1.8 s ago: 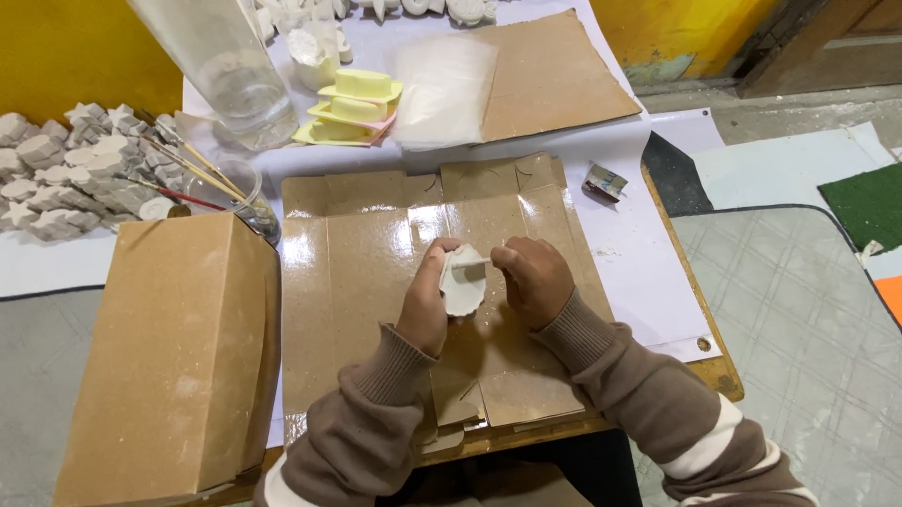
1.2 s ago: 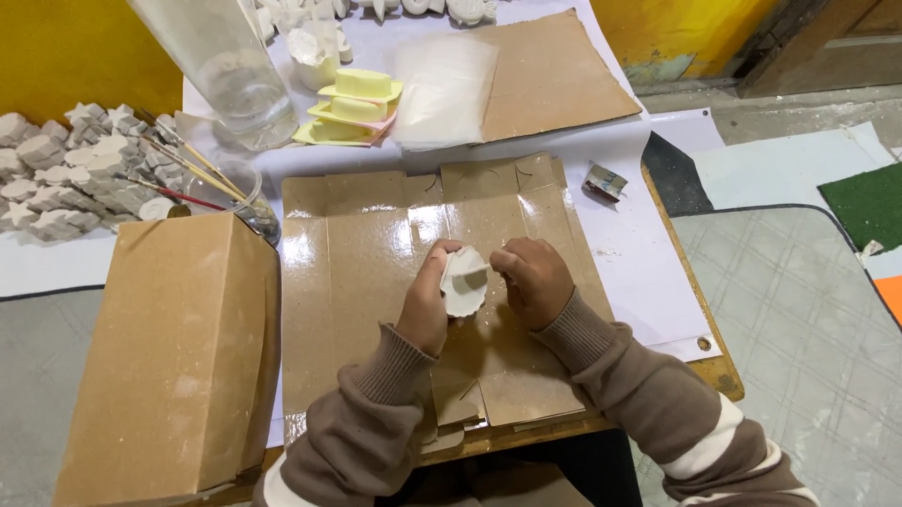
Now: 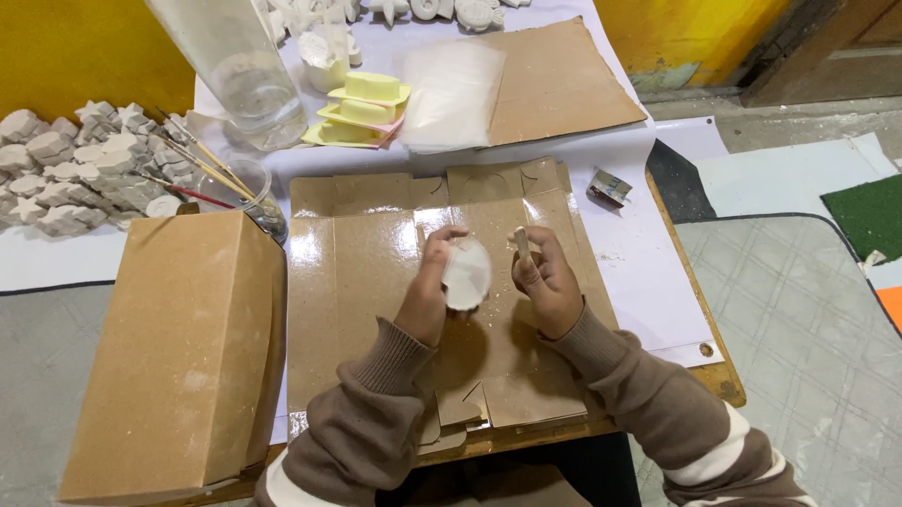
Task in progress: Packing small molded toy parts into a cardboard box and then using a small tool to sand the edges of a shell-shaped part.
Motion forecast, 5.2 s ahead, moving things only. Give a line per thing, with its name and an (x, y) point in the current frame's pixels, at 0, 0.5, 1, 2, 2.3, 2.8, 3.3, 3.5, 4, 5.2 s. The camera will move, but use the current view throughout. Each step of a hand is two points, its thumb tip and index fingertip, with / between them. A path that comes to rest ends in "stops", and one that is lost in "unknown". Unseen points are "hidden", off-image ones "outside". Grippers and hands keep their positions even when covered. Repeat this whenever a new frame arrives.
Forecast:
white shell-shaped plaster piece: (467, 273) (501, 268) (458, 252) (472, 287) (468, 285) (471, 259) (466, 260) (473, 272) (462, 272) (456, 269)
small flat sanding stick: (523, 249) (477, 253) (516, 254) (488, 256) (489, 256) (525, 214) (528, 218) (514, 241) (485, 263) (470, 272)
left hand: (439, 246)/(464, 238) (443, 254)/(471, 243) (435, 245)/(446, 223) (446, 251)/(482, 254) (442, 251)/(477, 253) (470, 266)/(459, 226) (461, 256)/(459, 230) (441, 252)/(485, 234) (432, 245)/(481, 237) (428, 245)/(468, 233)
right hand: (529, 255)/(516, 242) (510, 250)/(496, 265) (541, 252)/(479, 265) (514, 262)/(509, 256) (512, 261)/(507, 257) (531, 239)/(526, 235) (537, 237)/(530, 236) (532, 249)/(525, 242) (517, 259)/(508, 257) (500, 277)/(493, 276)

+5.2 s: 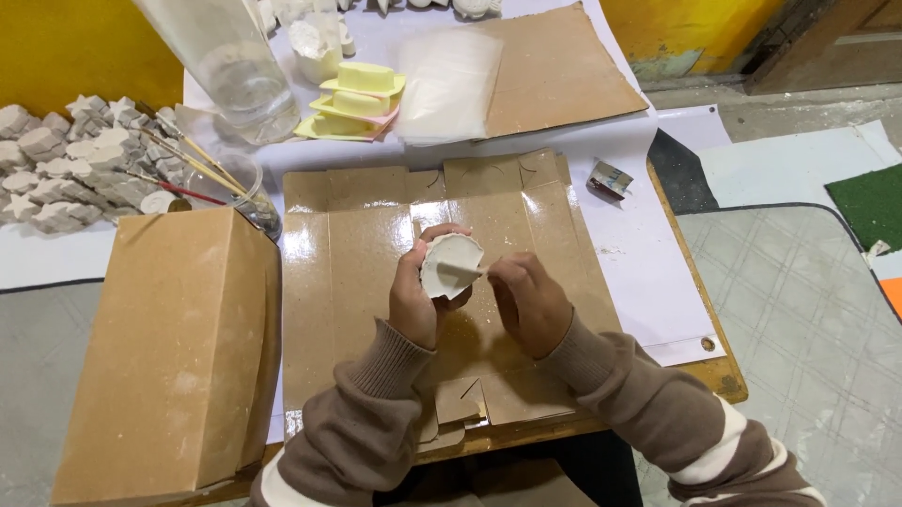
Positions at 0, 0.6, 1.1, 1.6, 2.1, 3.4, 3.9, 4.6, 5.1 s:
small flat sanding stick: (465, 269) (467, 269) (476, 255) (476, 268) (479, 265) (468, 263) (469, 261) (454, 284) (452, 285)
left hand: (421, 243)/(463, 229) (421, 243)/(463, 230) (429, 247)/(472, 238) (429, 245)/(474, 241) (432, 248)/(478, 241) (413, 251)/(447, 226) (411, 253)/(443, 228) (410, 251)/(439, 224) (406, 255)/(433, 222)
right hand: (496, 274)/(489, 273) (497, 276)/(488, 275) (509, 259)/(501, 258) (509, 255)/(502, 259) (511, 254)/(503, 259) (495, 285)/(490, 279) (497, 284)/(491, 276) (483, 305)/(476, 295) (481, 307)/(475, 299)

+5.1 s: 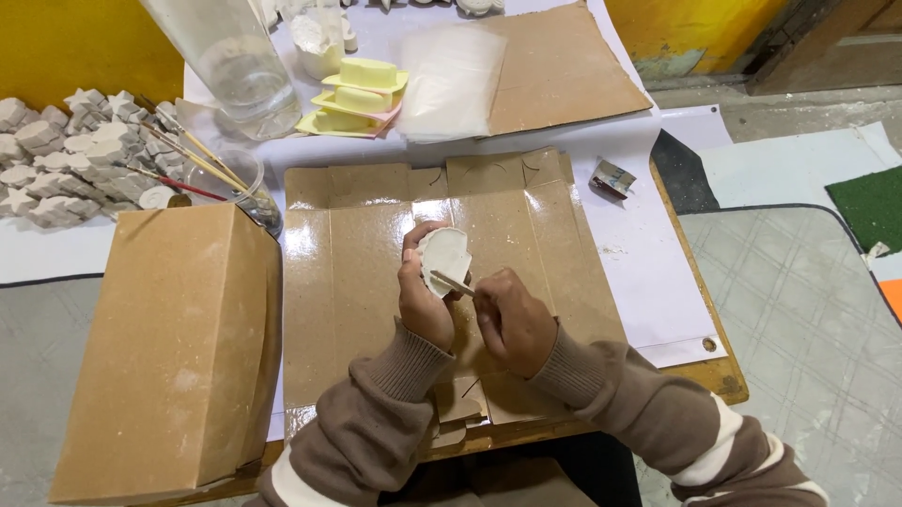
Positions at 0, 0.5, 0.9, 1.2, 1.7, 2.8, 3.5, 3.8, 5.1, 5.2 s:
small flat sanding stick: (455, 283) (453, 288) (480, 252) (496, 232) (474, 261) (461, 282) (462, 279) (458, 286) (466, 268) (471, 255)
left hand: (410, 253)/(437, 220) (412, 252)/(436, 220) (413, 247)/(430, 220) (415, 242)/(429, 222) (400, 249)/(409, 221) (403, 263)/(419, 230) (403, 264)/(421, 230) (399, 263)/(417, 230) (419, 252)/(445, 233) (425, 253)/(449, 238)
right hand: (484, 306)/(478, 298) (481, 308)/(477, 299) (497, 274)/(495, 268) (513, 262)/(501, 255) (497, 282)/(492, 269) (486, 303)/(483, 293) (488, 307)/(483, 298) (485, 308)/(482, 300) (496, 286)/(492, 284) (498, 278)/(495, 275)

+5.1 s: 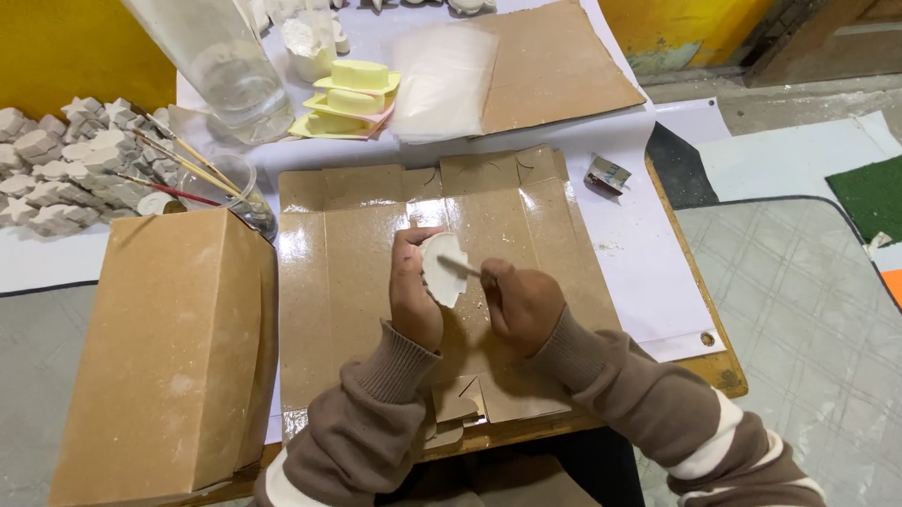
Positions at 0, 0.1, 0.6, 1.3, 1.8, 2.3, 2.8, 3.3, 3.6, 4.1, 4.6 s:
white shell-shaped plaster piece: (443, 269) (451, 273) (442, 270) (448, 275) (454, 278) (451, 276) (461, 282) (461, 284) (464, 286) (461, 288) (468, 296)
small flat sanding stick: (461, 266) (466, 253) (458, 274) (467, 262) (467, 262) (465, 264) (469, 258) (469, 262) (472, 264) (473, 279) (473, 283)
left hand: (413, 251)/(438, 232) (418, 253)/(442, 237) (415, 253)/(433, 231) (424, 253)/(448, 239) (430, 252)/(456, 243) (426, 249)/(454, 239) (436, 253)/(466, 247) (440, 257)/(469, 252) (445, 253)/(477, 255) (447, 254)/(471, 261) (461, 262)/(483, 270)
right hand: (491, 284)/(487, 282) (494, 276)/(490, 273) (488, 289)/(485, 289) (497, 281)/(489, 276) (497, 269)/(489, 266) (497, 270)/(488, 269) (501, 256)/(494, 260) (502, 252)/(494, 257) (507, 248)/(493, 257) stops

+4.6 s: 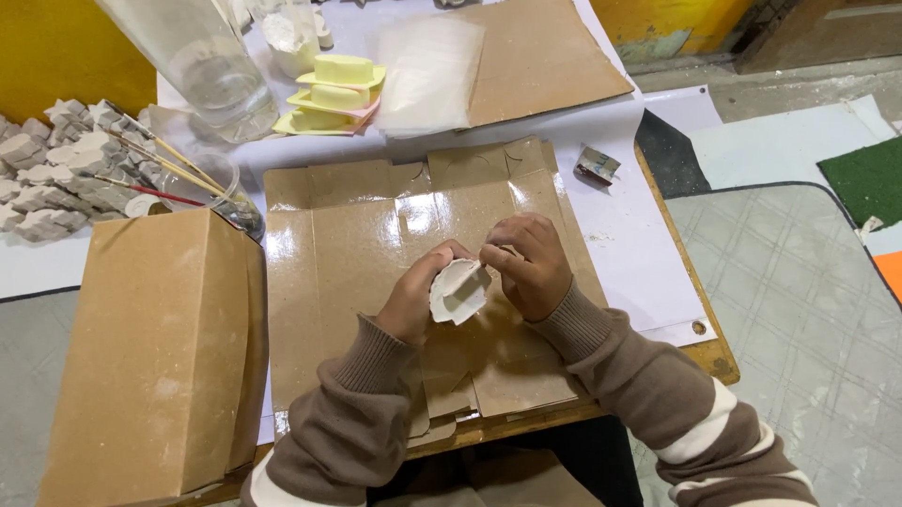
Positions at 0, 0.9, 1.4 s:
white shell-shaped plaster piece: (459, 292) (461, 303) (470, 312)
small flat sanding stick: (464, 279) (468, 296) (466, 302)
left hand: (452, 258)/(474, 265) (461, 270)/(485, 282) (470, 273)/(490, 277)
right hand: (497, 240)/(481, 258) (490, 256)/(481, 272) (483, 263)/(475, 278)

